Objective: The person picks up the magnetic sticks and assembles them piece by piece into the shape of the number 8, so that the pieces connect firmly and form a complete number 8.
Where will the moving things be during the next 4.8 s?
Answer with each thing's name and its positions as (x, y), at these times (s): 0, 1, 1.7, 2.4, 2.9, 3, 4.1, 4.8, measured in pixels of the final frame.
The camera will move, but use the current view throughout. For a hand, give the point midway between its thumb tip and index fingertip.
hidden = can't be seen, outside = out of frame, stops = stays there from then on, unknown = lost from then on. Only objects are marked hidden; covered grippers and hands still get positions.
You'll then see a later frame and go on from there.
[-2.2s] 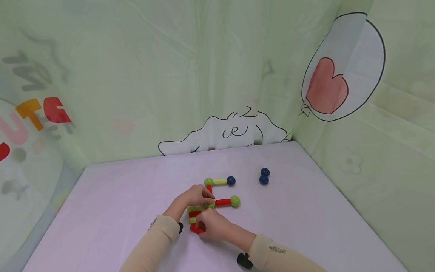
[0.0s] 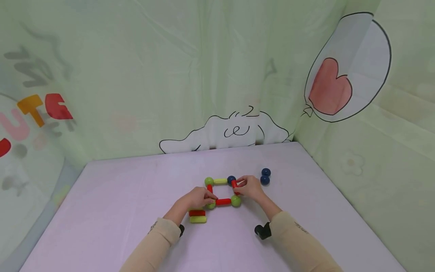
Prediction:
red magnetic stick: (235, 187) (233, 188) (231, 186) (228, 182) stops
yellow magnetic stick: (195, 208) (195, 208) (195, 208) (196, 211) (197, 219) (198, 220) (200, 212) (205, 209)
yellow magnetic stick: (198, 220) (198, 220) (198, 220) (198, 223) (199, 232) stops
red magnetic stick: (197, 213) (197, 213) (197, 213) (197, 217) (198, 225) stops
magnetic stick and ball assembly: (222, 192) (221, 190) (220, 188) (220, 187) (220, 187) (219, 187) (216, 185) (214, 185)
left hand: (226, 201) (226, 200) (212, 199) (207, 210) (208, 218) (208, 219) (210, 208) (213, 205)
right hand: (246, 185) (244, 186) (242, 184) (243, 187) (244, 193) (244, 193) (240, 192) (239, 192)

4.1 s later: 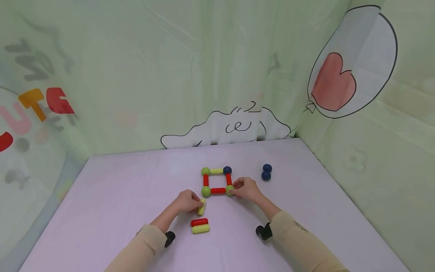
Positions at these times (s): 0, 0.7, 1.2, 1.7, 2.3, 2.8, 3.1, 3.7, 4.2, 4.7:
yellow magnetic stick: (202, 207) (206, 204) (206, 204) (207, 201) stops
dark blue magnetic ball: (266, 176) (266, 176) (266, 176) (266, 176) (266, 176) (266, 176) (266, 175) (267, 176) (264, 179) (259, 186)
left hand: (212, 204) (215, 201) (215, 200) (215, 197) (215, 197) (215, 194) stops
right hand: (241, 188) (240, 188) (240, 188) (243, 185) (258, 178) (270, 175) (273, 175) (275, 175) (274, 178) (269, 185)

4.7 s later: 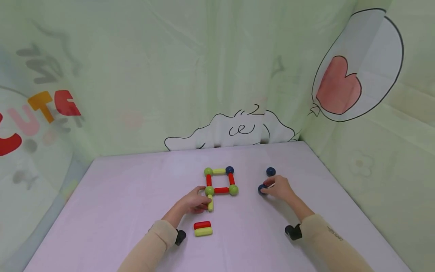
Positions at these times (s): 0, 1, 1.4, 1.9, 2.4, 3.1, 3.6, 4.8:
dark blue magnetic ball: (262, 190) (245, 202) (234, 208) (223, 211) (215, 214) stops
right hand: (273, 188) (256, 200) (244, 205) (233, 209) (226, 212) (225, 213) (221, 221) (219, 232)

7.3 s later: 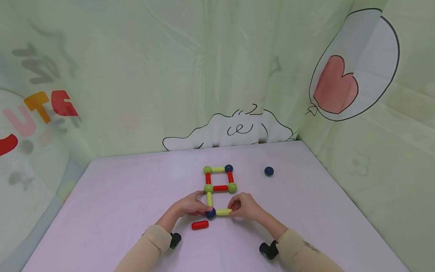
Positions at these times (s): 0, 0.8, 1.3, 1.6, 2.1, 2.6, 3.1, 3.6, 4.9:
dark blue magnetic ball: (269, 172) (269, 172) (269, 172) (269, 172) (269, 171) (269, 173) (262, 181) (255, 194) (238, 210)
right hand: (238, 211) (238, 210) (248, 196) (260, 185) (276, 169) (277, 172) (273, 180) (266, 192) (250, 209)

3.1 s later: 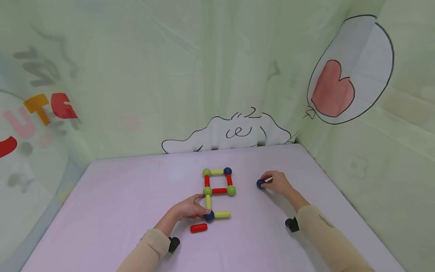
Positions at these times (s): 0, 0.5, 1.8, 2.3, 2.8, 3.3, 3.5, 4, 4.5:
dark blue magnetic ball: (261, 184) (254, 196) (237, 213) stops
red magnetic stick: (198, 227) (198, 227) (198, 227) (198, 227) (198, 227) (198, 227) (198, 227) (197, 231) (206, 239)
right hand: (271, 182) (265, 194) (248, 211) (246, 212) (235, 212) (218, 225) (213, 229) (210, 234) (216, 240)

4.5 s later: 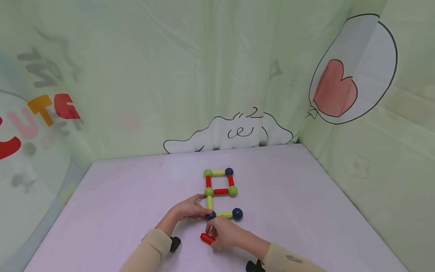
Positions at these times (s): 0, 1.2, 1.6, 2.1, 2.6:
red magnetic stick: (208, 240) (232, 206) (237, 199) stops
right hand: (218, 240) (242, 207) (247, 200) stops

